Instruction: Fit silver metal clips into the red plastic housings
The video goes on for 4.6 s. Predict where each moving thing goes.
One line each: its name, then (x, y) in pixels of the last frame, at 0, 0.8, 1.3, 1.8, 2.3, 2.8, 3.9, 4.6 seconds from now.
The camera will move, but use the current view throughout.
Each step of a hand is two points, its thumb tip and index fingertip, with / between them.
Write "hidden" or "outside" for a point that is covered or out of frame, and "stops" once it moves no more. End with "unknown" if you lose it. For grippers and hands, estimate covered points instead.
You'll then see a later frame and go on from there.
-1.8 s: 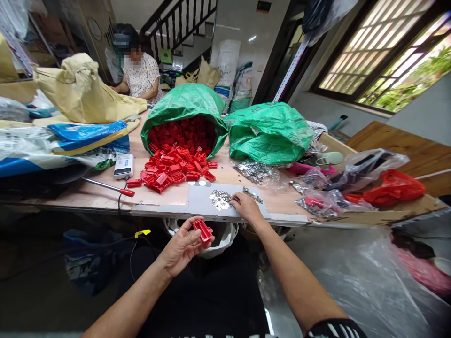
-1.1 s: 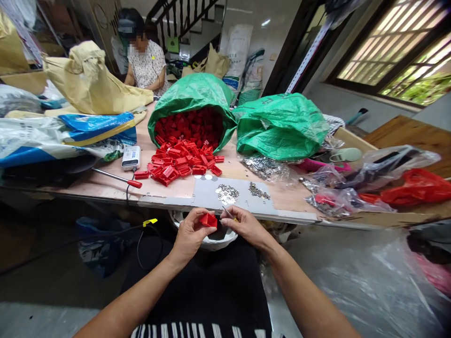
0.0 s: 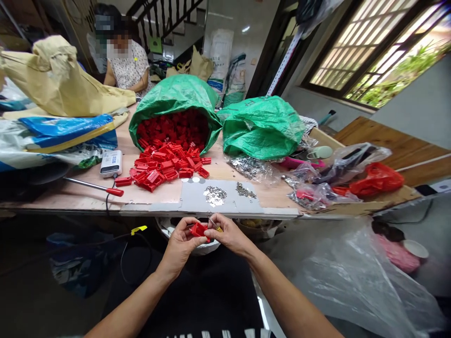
red plastic housing: (200, 231) (196, 228) (193, 223) (193, 224) (192, 228) (193, 230) (197, 235) (189, 204)
thin metal tool with yellow grip: (214, 226) (225, 209) (231, 200) (213, 218) (207, 225) (212, 224) (211, 235) (204, 208)
left hand: (207, 237)/(199, 224) (203, 233)/(194, 221) (200, 228)/(192, 215) (201, 230)/(196, 216) (201, 232)/(197, 217) (201, 236)/(197, 220) (202, 243)/(196, 227) (194, 209)/(194, 199)
right hand: (204, 232)/(212, 228) (245, 196)/(242, 193) (228, 202)/(226, 199) (206, 221)/(204, 218) (203, 229)/(198, 227) (205, 227)/(209, 227) (205, 238)/(205, 233) (203, 209)/(200, 207)

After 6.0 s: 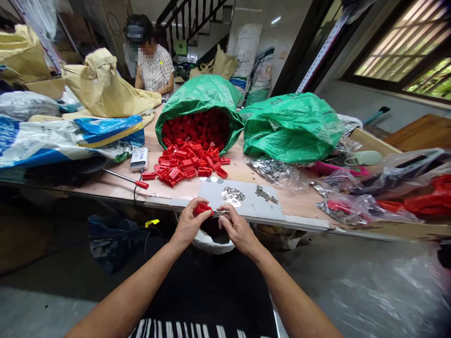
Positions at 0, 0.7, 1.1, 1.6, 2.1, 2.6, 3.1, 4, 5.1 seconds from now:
red plastic housing: (202, 209) (210, 222) (210, 225) (205, 227) hidden hidden hidden hidden hidden
red plastic housing: (222, 174) (222, 174) (222, 174) (222, 174) (220, 172) (210, 196) (213, 238) (215, 236) (208, 229)
thin metal tool with yellow grip: (222, 212) hidden hidden (229, 203) hidden hidden hidden (273, 200) (225, 226)
left hand: (210, 210)/(207, 204) (204, 213)/(211, 214) (204, 214)/(210, 216) (202, 221)/(203, 221) (200, 224)/(201, 221) (199, 215)/(210, 221) (211, 231)/(216, 228) (214, 233)/(212, 226) (217, 236)/(212, 218)
right hand: (221, 217)/(217, 210) (219, 227)/(212, 216) (220, 220)/(212, 219) (225, 205)/(221, 202) (227, 181)/(222, 176) (221, 199)/(214, 195) (251, 210)/(248, 208) (271, 203)/(270, 204) (222, 228)/(220, 228)

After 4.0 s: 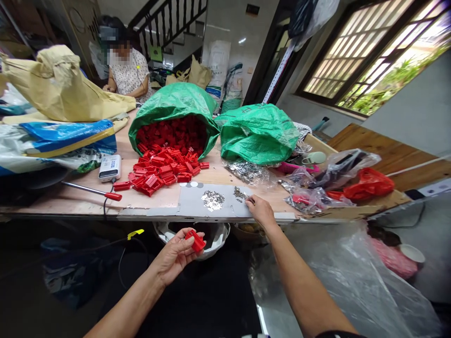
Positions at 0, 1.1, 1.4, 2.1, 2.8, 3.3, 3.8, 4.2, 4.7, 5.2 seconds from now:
red plastic housing: (195, 241) (188, 234) (188, 237) (192, 246) (196, 246) (186, 231) (183, 228) (184, 229) stops
thin metal tool with yellow grip: (249, 199) (206, 229) (204, 231) (209, 230) (212, 239) hidden hidden hidden (210, 216) (205, 232)
left hand: (195, 238)/(193, 231) (197, 240)/(192, 223) (198, 242)/(193, 226) (201, 248)/(202, 235) (201, 251)/(199, 236) (188, 231)/(184, 224) (177, 222)/(182, 225) (179, 223)/(182, 226) (186, 225)/(185, 214) (190, 228)/(190, 213)
right hand: (247, 202)/(247, 203) (203, 232)/(201, 232) (202, 233)/(197, 234) (199, 239)/(208, 236) (206, 244)/(207, 239) (217, 212)/(217, 213) (215, 206)/(216, 207) (216, 205)/(216, 205) (207, 218)/(206, 216) (198, 237)/(195, 238)

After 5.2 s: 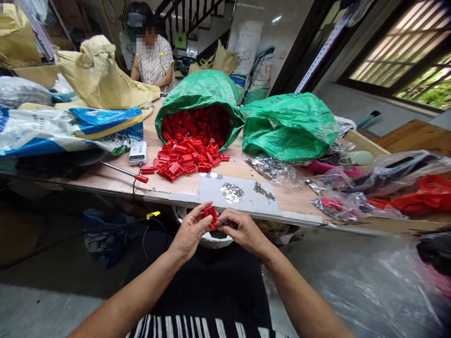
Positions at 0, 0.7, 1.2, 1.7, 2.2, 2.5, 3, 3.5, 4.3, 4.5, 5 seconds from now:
red plastic housing: (211, 218) (203, 200) (205, 197) (206, 197) (206, 198) (203, 201) (210, 214) (210, 222) hidden hidden hidden
red plastic housing: (204, 168) (204, 168) (204, 168) (204, 168) (204, 168) (204, 168) (204, 168) (204, 168) (204, 168) (205, 166) (206, 215)
thin metal tool with yellow grip: (225, 223) (224, 204) (215, 205) (214, 203) hidden hidden hidden hidden hidden hidden hidden
left hand: (212, 216)/(212, 203) (209, 205)/(207, 195) (209, 203)/(211, 191) (209, 203)/(212, 192) (210, 203)/(211, 195) (211, 205)/(208, 197) (206, 205)/(209, 207) (209, 215)/(207, 219) (202, 221)/(199, 217) (200, 220)/(198, 216) (209, 217)/(205, 205)
right hand: (218, 226)/(216, 226) (223, 208)/(218, 201) (217, 206)/(213, 203) (217, 204)/(214, 203) (215, 204)/(211, 203) (223, 208)/(219, 204) (220, 217)/(213, 208) (222, 214)/(214, 214) (208, 177)/(203, 173) (210, 175)/(203, 170) (217, 223)/(205, 216)

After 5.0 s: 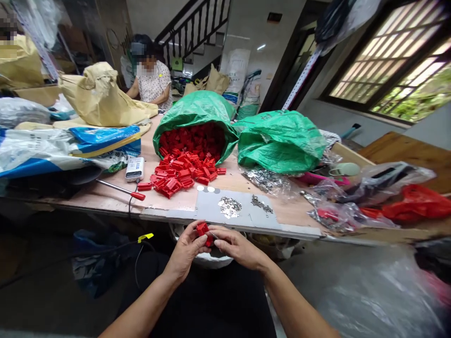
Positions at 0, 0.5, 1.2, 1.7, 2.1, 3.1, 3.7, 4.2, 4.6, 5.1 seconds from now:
red plastic housing: (204, 233) (210, 246) (211, 246) (212, 246) (211, 247) (210, 246) (211, 244) (208, 234) (209, 236) (207, 239)
thin metal tool with yellow grip: hidden hidden hidden hidden hidden hidden hidden (247, 219) (224, 234) (233, 229)
left hand: (207, 235)/(203, 222) (213, 244)/(205, 236) (216, 245)/(207, 238) (216, 246)/(207, 240) (216, 246)/(206, 240) (213, 244)/(205, 240) (215, 244)/(208, 235) (214, 241)/(210, 227) (216, 244)/(212, 228) (213, 246)/(209, 229)
right hand: (215, 242)/(203, 234) (277, 218)/(274, 215) (268, 213)/(267, 211) (267, 217)/(265, 214) (262, 215)/(261, 215) (267, 213)/(268, 218) (270, 215)/(269, 215) (244, 222)/(244, 221) (220, 236)/(218, 235) (224, 234)/(222, 233)

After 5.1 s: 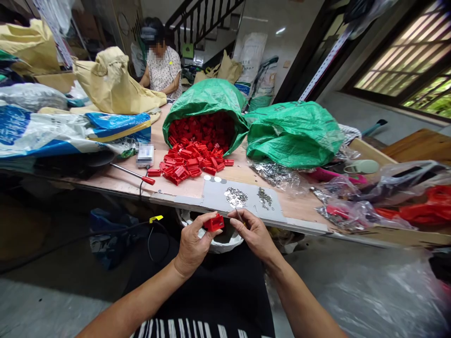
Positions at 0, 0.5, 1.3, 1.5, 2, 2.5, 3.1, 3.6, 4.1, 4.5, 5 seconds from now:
red plastic housing: (214, 223) (218, 230) (219, 233) (215, 225) (211, 222) (211, 221) (210, 220) (210, 219) (209, 220) (211, 221) (206, 217)
thin metal tool with yellow grip: (239, 216) (232, 221) (232, 229) hidden hidden hidden hidden hidden (229, 202) stops
left hand: (219, 230)/(216, 214) (221, 236)/(224, 222) (221, 238)/(219, 226) (217, 228)/(213, 220) (214, 224)/(210, 217) (214, 223)/(210, 216) (213, 222)/(209, 216) (213, 221)/(208, 215) (213, 222)/(208, 216) (215, 223)/(210, 217) (209, 219)/(206, 209)
right hand: (231, 220)/(228, 219) (222, 228)/(229, 226) (228, 236)/(229, 231) (227, 223)/(227, 222) (236, 203)/(236, 203) (237, 200)/(235, 200) (236, 200)/(236, 199) (240, 199)/(237, 197) (228, 203)/(225, 202) (225, 206)/(228, 206) (223, 204)/(223, 205)

